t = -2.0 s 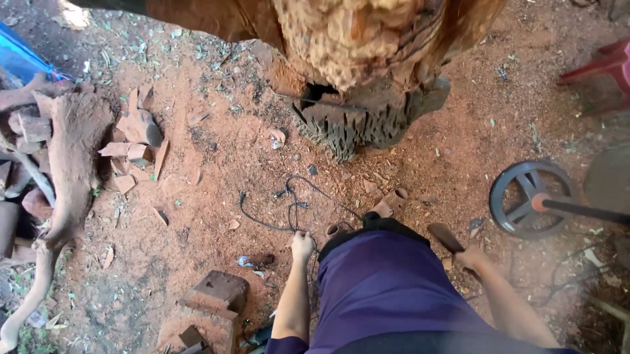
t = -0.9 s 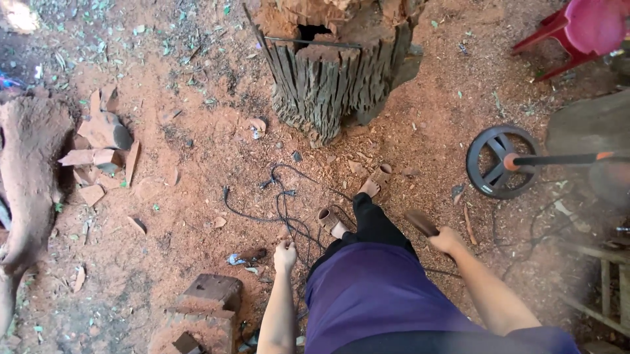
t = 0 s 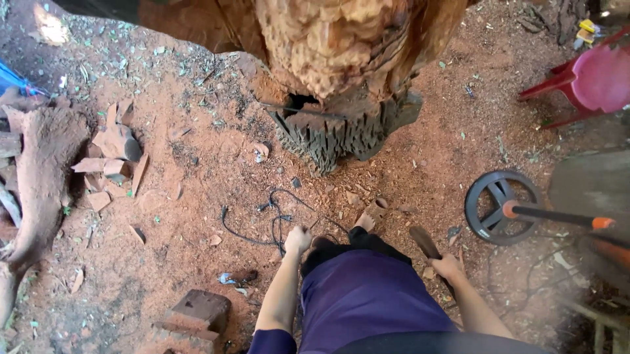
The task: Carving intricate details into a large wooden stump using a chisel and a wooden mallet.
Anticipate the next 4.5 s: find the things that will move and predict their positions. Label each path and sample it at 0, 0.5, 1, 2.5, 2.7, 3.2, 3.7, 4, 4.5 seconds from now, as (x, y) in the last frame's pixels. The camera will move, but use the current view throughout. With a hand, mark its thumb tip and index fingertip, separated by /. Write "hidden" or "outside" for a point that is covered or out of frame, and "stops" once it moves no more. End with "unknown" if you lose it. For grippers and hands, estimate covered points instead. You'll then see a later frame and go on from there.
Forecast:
thin metal chisel: (306, 230) (394, 174) (403, 144) (417, 84) (416, 83) (418, 90) (424, 89) (425, 86) (426, 97)
dark wooden mallet: (432, 255) (439, 241) (412, 257) (437, 155) (439, 150) (449, 158) (465, 166) (468, 166) (455, 165)
left hand: (310, 229)/(309, 232) (411, 178)/(411, 175) (428, 159)/(437, 154) (424, 94)/(425, 89) (424, 94)/(425, 91) (431, 100)/(430, 97) (436, 100)/(439, 98) (435, 95)/(445, 92) (439, 110)/(440, 105)
right hand: (423, 262)/(433, 265) (428, 239)/(434, 242) (401, 260)/(408, 260) (410, 156)/(415, 154) (411, 155)/(418, 153) (418, 153)/(422, 152) (427, 164)/(431, 162) (432, 166)/(435, 160) (421, 167)/(426, 167)

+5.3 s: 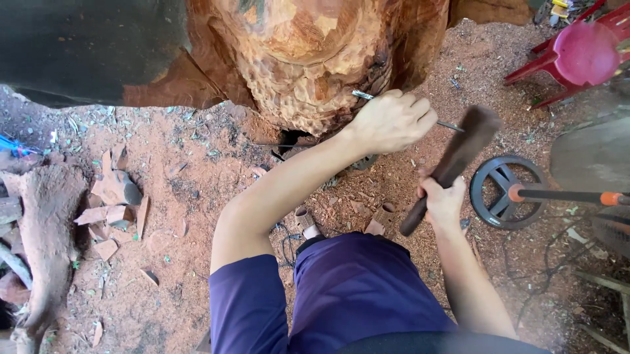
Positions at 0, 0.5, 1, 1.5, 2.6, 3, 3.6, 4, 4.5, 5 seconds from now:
thin metal chisel: (408, 111) (422, 112) (420, 106) (430, 123) (429, 104) (432, 102) (434, 125) (354, 173) (308, 155) (322, 164)
dark wooden mallet: (450, 169) (481, 165) (487, 166) (496, 166) (491, 151) (516, 162) (512, 139) (497, 177) (462, 202) (412, 232)
left hand: (419, 121)/(423, 116) (425, 122)/(438, 113) (421, 119)/(437, 107) (439, 130)/(455, 121) (434, 113)/(454, 98) (451, 102)/(448, 96) (445, 138)/(442, 125) (379, 167)/(389, 162) (313, 152)/(304, 156) (327, 163)/(320, 166)
right hand: (421, 177)/(421, 175) (440, 174)/(441, 170) (441, 173)/(441, 166) (455, 172)/(458, 173) (462, 167)/(464, 160) (477, 160)/(475, 157) (477, 159)/(477, 155) (470, 190)/(472, 189) (443, 218)/(444, 210) (415, 258)/(420, 240)

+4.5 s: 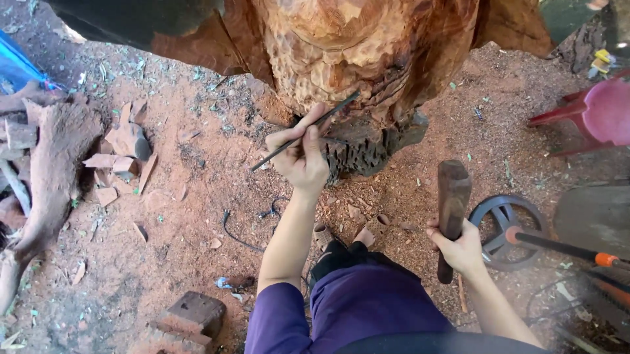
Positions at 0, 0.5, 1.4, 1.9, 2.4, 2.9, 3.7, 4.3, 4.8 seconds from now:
thin metal chisel: (305, 131) (317, 143) (319, 142) (308, 169) (273, 230) (278, 259) (271, 276) (285, 269) (305, 268)
dark wooden mallet: (450, 219) (395, 237) (322, 232) (375, 294) (363, 219) (307, 240) (325, 243) (321, 240) (327, 229)
left hand: (310, 129)/(301, 131) (322, 144)/(315, 144) (336, 132)/(337, 128) (312, 173)/(317, 164) (262, 228)/(267, 222) (277, 245)/(286, 239) (269, 264)/(281, 258) (280, 247)/(296, 256) (286, 318)/(293, 324)
right hand: (428, 231)/(432, 223) (392, 262)/(400, 246) (320, 255)/(332, 226) (376, 314)/(383, 279) (343, 253)/(339, 228) (298, 278)/(288, 267) (308, 296)/(304, 278) (296, 292)/(293, 286) (305, 265)/(303, 262)

